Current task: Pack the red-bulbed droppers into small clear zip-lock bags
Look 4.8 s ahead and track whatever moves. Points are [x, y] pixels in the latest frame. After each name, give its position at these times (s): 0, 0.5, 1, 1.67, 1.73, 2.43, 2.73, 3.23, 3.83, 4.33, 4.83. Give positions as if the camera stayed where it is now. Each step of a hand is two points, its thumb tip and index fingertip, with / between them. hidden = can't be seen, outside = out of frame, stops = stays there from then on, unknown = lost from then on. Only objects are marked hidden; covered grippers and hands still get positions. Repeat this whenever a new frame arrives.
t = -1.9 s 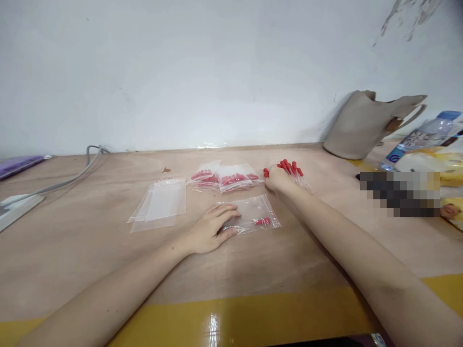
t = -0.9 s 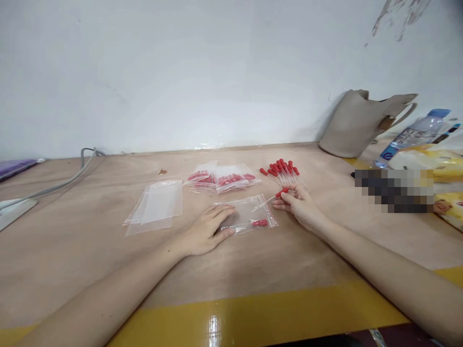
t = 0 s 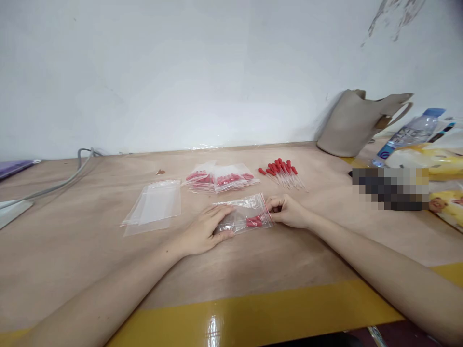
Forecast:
red-bulbed dropper: hidden [263, 172] [272, 183] [261, 211] [259, 212] [245, 217] [245, 217] [245, 217] hidden hidden hidden
red-bulbed dropper: hidden hidden hidden hidden hidden hidden [283, 171] [274, 176] [261, 201] [249, 209] [242, 213]
right hand: [263, 218]/[262, 219] [268, 174]/[266, 173] [270, 174]/[274, 156] [271, 209]/[269, 206] [270, 212]/[267, 208] [274, 186]/[275, 188] [278, 170]/[283, 175] [271, 174]/[275, 169] [270, 194]/[269, 191] [261, 206]/[262, 204] [269, 191]/[268, 192]

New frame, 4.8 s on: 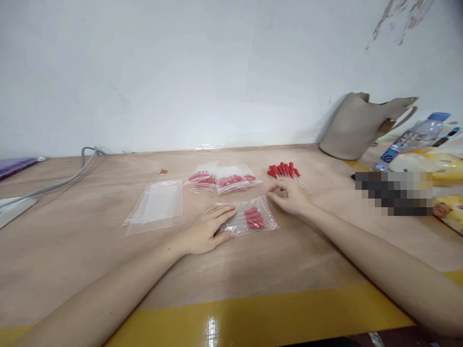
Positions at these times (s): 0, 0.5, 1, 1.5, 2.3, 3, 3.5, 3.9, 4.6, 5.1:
clear zip-lock bag: [247, 216] [247, 216] [247, 216] [247, 216] [247, 216] [245, 216] [246, 215] [246, 217] [298, 163] [241, 175]
red-bulbed dropper: hidden [276, 173] [278, 191] [285, 190] [263, 203] [246, 206] [242, 208] hidden hidden hidden
left hand: [234, 234]/[238, 212] [234, 234]/[238, 214] [235, 234]/[238, 214] [234, 234]/[239, 213] [234, 233]/[237, 205] [234, 233]/[239, 205] [234, 233]/[239, 209] [234, 232]/[238, 206] [232, 188]/[240, 177] [223, 183]/[233, 174]
right hand: [271, 193]/[270, 194] [280, 175]/[279, 168] [274, 188]/[282, 177] [284, 185]/[292, 176] [275, 203]/[275, 197] [256, 202]/[260, 201] [261, 197]/[258, 195] [269, 208]/[255, 202] [307, 162]/[307, 166] [253, 173]/[253, 175]

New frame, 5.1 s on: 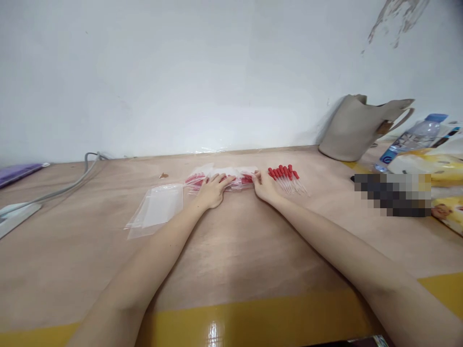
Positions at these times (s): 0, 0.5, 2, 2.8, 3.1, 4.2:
clear zip-lock bag: [163, 205] [163, 205] [239, 215] stops
red-bulbed dropper: hidden hidden [275, 191] [261, 204] [256, 210] [246, 224]
left hand: [223, 186]/[233, 177] [210, 194]/[213, 179] [232, 232]/[240, 210] [235, 229]/[237, 209] [235, 228]/[238, 208] [235, 231]/[241, 218]
right hand: [253, 176]/[253, 178] [255, 178]/[259, 179] [273, 187]/[285, 168] [272, 201]/[274, 197] [268, 213]/[269, 206] [262, 213]/[265, 215]

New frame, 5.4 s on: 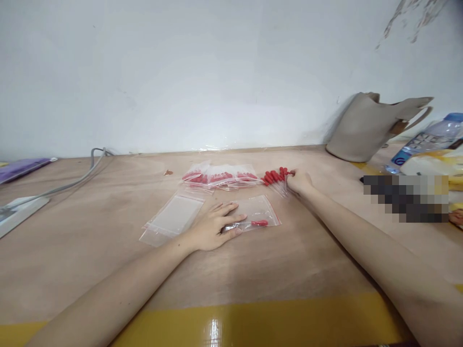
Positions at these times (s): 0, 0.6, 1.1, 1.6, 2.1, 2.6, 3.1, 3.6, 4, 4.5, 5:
red-bulbed dropper: [292, 176] [295, 178] [288, 194] [268, 211] [254, 219] [253, 219] [253, 219] [253, 219] hidden hidden hidden
red-bulbed dropper: hidden hidden hidden hidden hidden [291, 180] [286, 188] [266, 207] [252, 214] stops
left hand: [241, 232]/[246, 218] [241, 231]/[246, 217] [241, 231]/[245, 213] [241, 231]/[244, 206] [242, 232]/[244, 209] [241, 232]/[245, 215] [240, 232]/[244, 211] stops
right hand: [288, 177]/[286, 177] [289, 177]/[286, 178] [290, 182]/[295, 178] [274, 212]/[278, 207] [266, 215]/[269, 227] [288, 179]/[293, 176] [282, 185]/[291, 170] [275, 205]/[273, 203] [266, 209]/[257, 211] [264, 213]/[266, 216] [274, 185]/[282, 189]

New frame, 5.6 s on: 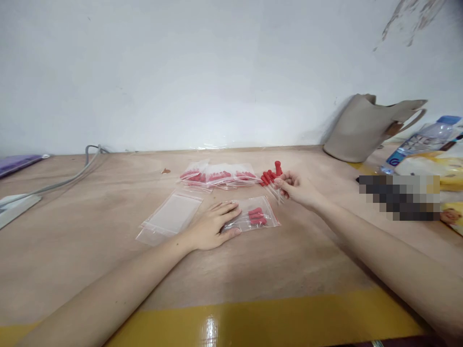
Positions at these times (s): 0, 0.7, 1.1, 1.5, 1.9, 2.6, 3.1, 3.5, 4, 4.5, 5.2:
red-bulbed dropper: [279, 181] [271, 196] [261, 209] [250, 208] [246, 209] [246, 209] [246, 209] [246, 209] [246, 209] hidden hidden
red-bulbed dropper: hidden hidden hidden hidden hidden hidden hidden [280, 185] [287, 189] [278, 192] [260, 203]
right hand: [273, 180]/[279, 182] [272, 192]/[277, 188] [266, 208]/[267, 207] [262, 204]/[262, 201] [262, 198]/[261, 202] [266, 195]/[269, 189] unknown

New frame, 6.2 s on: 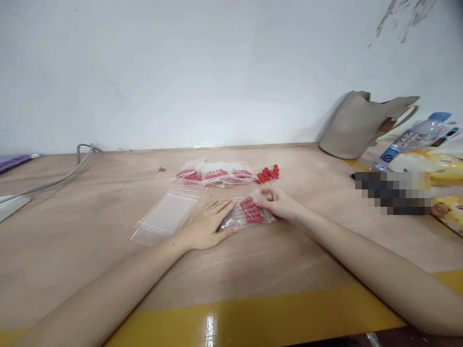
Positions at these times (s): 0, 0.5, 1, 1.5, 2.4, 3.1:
clear zip-lock bag: [246, 211] [255, 171] [221, 172] stops
clear zip-lock bag: [169, 214] [169, 214] [166, 211] [164, 207] [223, 220] [234, 220]
red-bulbed dropper: hidden hidden hidden hidden [274, 183] [268, 191]
left hand: [236, 229]/[237, 202] [221, 210]/[213, 191] unknown
right hand: [252, 200]/[252, 197] [271, 164]/[266, 164] [229, 169]/[229, 167] [264, 180]/[267, 183] [262, 184]/[270, 188] [260, 190]/[275, 172]

